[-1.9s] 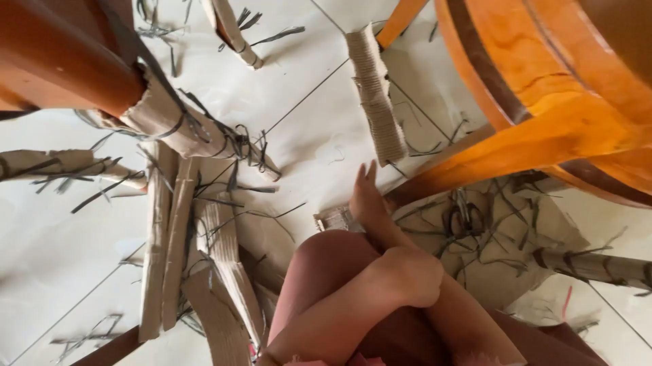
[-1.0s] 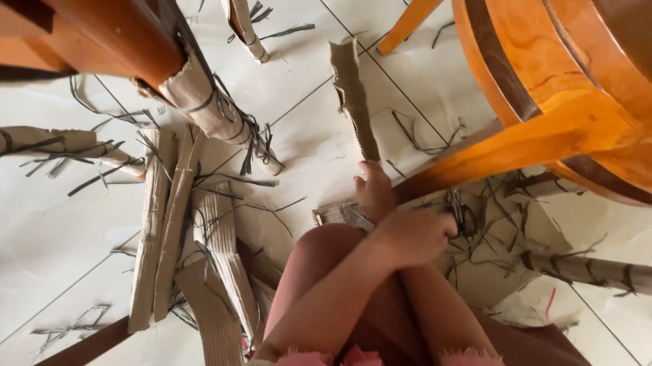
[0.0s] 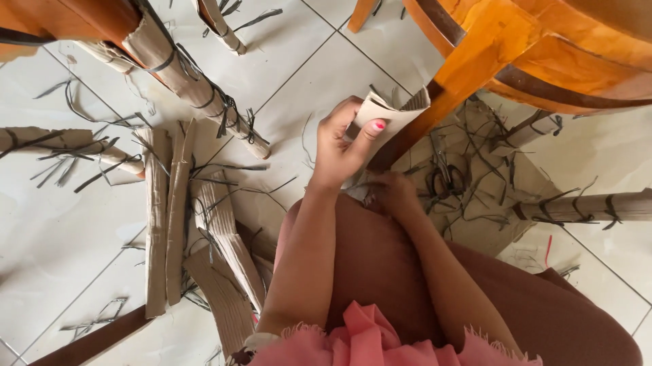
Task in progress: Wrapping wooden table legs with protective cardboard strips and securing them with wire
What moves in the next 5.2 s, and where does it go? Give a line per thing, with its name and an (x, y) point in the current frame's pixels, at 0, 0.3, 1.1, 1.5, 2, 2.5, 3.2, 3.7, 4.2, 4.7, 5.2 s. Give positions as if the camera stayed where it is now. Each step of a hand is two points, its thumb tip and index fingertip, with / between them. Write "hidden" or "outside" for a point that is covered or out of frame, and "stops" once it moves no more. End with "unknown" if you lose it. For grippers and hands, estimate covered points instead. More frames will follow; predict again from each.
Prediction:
corrugated cardboard strip: (385, 120) (385, 150) (437, 103) (442, 107) (445, 135) (471, 119) (504, 160) (467, 174) (496, 185) (497, 174) (520, 165)
dark tie string: hidden (439, 153) (499, 135) hidden hidden hidden hidden (533, 170) (536, 167) (510, 171) (520, 161)
left hand: (383, 119)/(379, 121) (360, 120)/(373, 127) (424, 74)/(438, 63) (427, 83)/(442, 79) (429, 103)/(438, 112) (452, 83)/(454, 100) (481, 138)/(489, 108) (447, 147)/(438, 109) (465, 171)/(459, 107) (477, 176)/(469, 138) (485, 153)/(471, 137)
right hand: (373, 186)/(376, 185) (453, 162)/(441, 170) (490, 148)/(488, 131) (530, 125)/(506, 104) (550, 134)/(516, 170) (585, 99)/(552, 115) (584, 159)/(562, 151) (560, 187)/(541, 177) (564, 183)/(555, 160) (513, 182)/(513, 180) (519, 168)/(529, 157)

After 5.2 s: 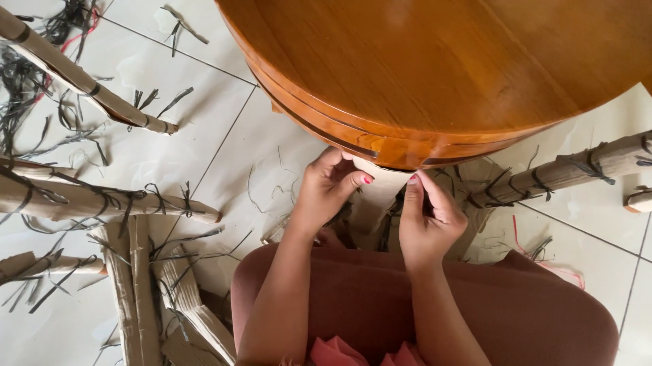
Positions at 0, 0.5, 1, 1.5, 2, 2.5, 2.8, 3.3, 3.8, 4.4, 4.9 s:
corrugated cardboard strip: (378, 193) (367, 203) (359, 202) (356, 207) (380, 186) (380, 186) (380, 186) (380, 186) (380, 186) (377, 195) (379, 193)
dark tie string: (411, 175) (399, 176) (388, 177) (376, 178) (387, 188) (399, 190) (392, 194) (409, 200) (409, 191) (382, 208) (371, 193)
left hand: (376, 177)/(362, 165) (374, 163)/(383, 140) (376, 169)/(361, 148) (366, 175)/(363, 169) (374, 183)/(390, 182) (368, 196)/(383, 206) (378, 188)/(386, 191) (374, 201)/(380, 205) (320, 200)/(322, 171) (367, 215)/(374, 210) (368, 204)/(375, 205)
right hand: (414, 181)/(417, 170) (386, 181)/(408, 152) (384, 173)/(410, 159) (381, 173)/(411, 186) (389, 191)/(392, 194) (380, 197)/(366, 195) (379, 209)/(358, 218) (433, 209)/(426, 201) (433, 188)/(432, 185) (395, 190)/(408, 176) (399, 175)/(418, 150)

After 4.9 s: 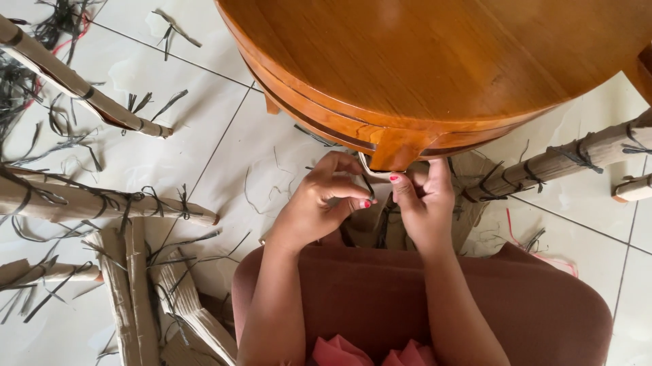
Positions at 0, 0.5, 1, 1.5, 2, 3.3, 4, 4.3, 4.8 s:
dark tie string: (370, 190) (370, 170) (338, 172) (370, 182) (372, 189) (387, 196) (392, 197) (395, 189) (400, 193)
left hand: (368, 201)/(374, 201) (372, 178)/(371, 176) (329, 188)/(334, 193) (361, 194)/(377, 198) (367, 196)/(373, 199) (392, 186)/(401, 188) (389, 188)/(399, 191) (388, 189)/(402, 196) (386, 193)/(398, 203)
right hand: (397, 172)/(414, 147) (412, 163)/(429, 147) (402, 169)/(410, 174) (384, 173)/(369, 172) (386, 183)/(371, 190) (392, 202)/(388, 203) (399, 188)/(400, 190) (394, 179)/(401, 186) (399, 193)/(400, 191)

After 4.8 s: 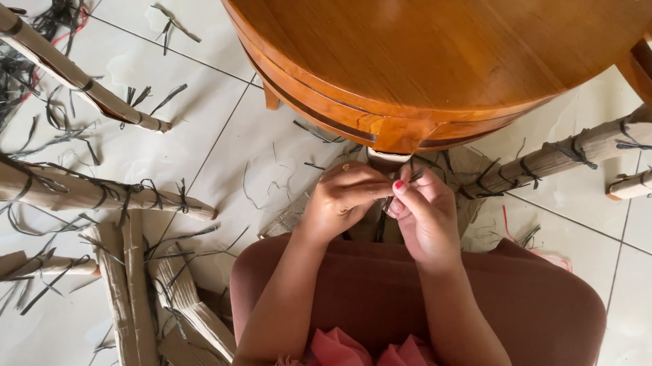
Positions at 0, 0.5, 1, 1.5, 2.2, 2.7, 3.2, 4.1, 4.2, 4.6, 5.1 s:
dark tie string: (399, 184) (399, 180) (386, 170) (385, 173) (408, 187) (388, 173) (378, 171) (412, 173) (416, 171) (409, 181) (406, 177)
left hand: (386, 183)/(397, 194) (391, 182)/(395, 188) (369, 169)/(378, 178) (370, 166)/(373, 177) (403, 181)/(410, 188) (381, 171)/(388, 184) (355, 160)/(359, 161) (397, 166)/(400, 174) (401, 165)/(402, 176) (401, 167)/(414, 174) (395, 166)/(409, 174)
right hand: (399, 184)/(400, 183) (427, 169)/(403, 181) (429, 168)/(411, 184) (401, 197)/(390, 206) (448, 157)/(424, 177) (414, 154)/(418, 163) (407, 157)/(414, 158) (431, 154)/(419, 167) (441, 167)/(422, 179) (410, 186)/(408, 190) (422, 172)/(409, 172)

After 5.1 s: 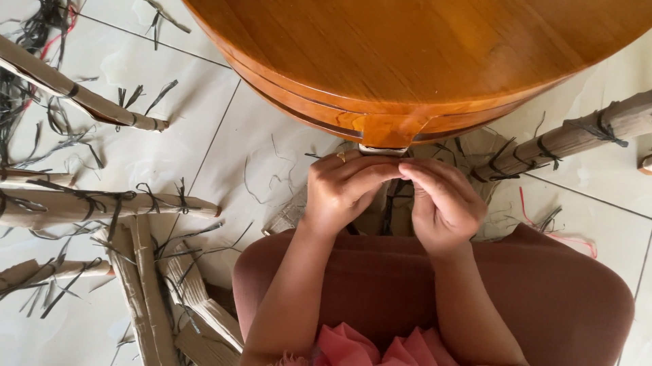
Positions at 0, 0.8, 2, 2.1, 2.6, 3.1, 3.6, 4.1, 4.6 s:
dark tie string: (400, 175) (393, 166) (396, 164) (396, 164) (399, 162) (393, 160) stops
dark tie string: hidden hidden hidden hidden hidden hidden (455, 146) (452, 140) (463, 166)
left hand: (388, 162)/(405, 171) (391, 164)/(394, 164) (385, 165)/(390, 155) (383, 163)/(386, 156) (377, 162)/(375, 176) (360, 156)/(353, 167) (350, 195)/(336, 180) (350, 194)/(336, 180) (335, 187)/(333, 177)
right hand: (420, 167)/(404, 168) (399, 167)/(406, 166) (400, 173)/(399, 167) (399, 173)/(399, 167) (421, 163)/(414, 159) (442, 167)/(438, 159) (419, 189)/(417, 181) (424, 162)/(432, 146) (459, 159)/(457, 156)

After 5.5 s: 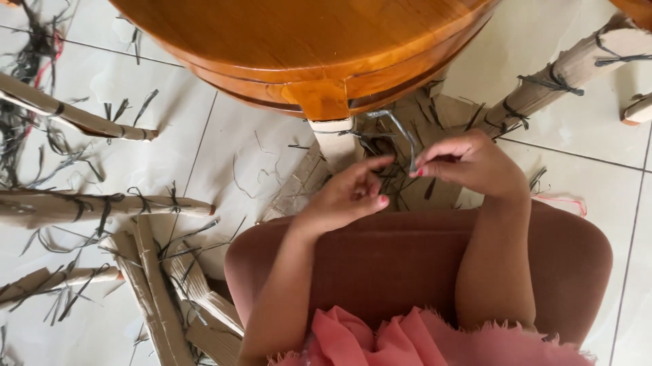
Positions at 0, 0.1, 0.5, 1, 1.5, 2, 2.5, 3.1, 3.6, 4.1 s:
dark tie string: (410, 142) (401, 161) (387, 181) (407, 164) (379, 139) (323, 163) (342, 163) (349, 159) (339, 162) (348, 156)
left hand: (385, 201)/(387, 167) (390, 190)/(388, 148) (357, 170)/(358, 176) (344, 173)/(345, 179) (295, 128)/(289, 112) (315, 152)/(318, 145) (324, 176)/(327, 178) (337, 159)/(347, 161) (336, 164)/(330, 165) (344, 164)/(345, 162)
right hand: (412, 170)/(411, 169) (407, 189)/(405, 185) (414, 187)/(409, 183) (451, 160)/(449, 161) (389, 121)/(383, 115) (372, 139)/(366, 133) (359, 159)/(359, 156) (355, 162)/(346, 166) (352, 163)/(341, 167) (350, 162)/(343, 161)

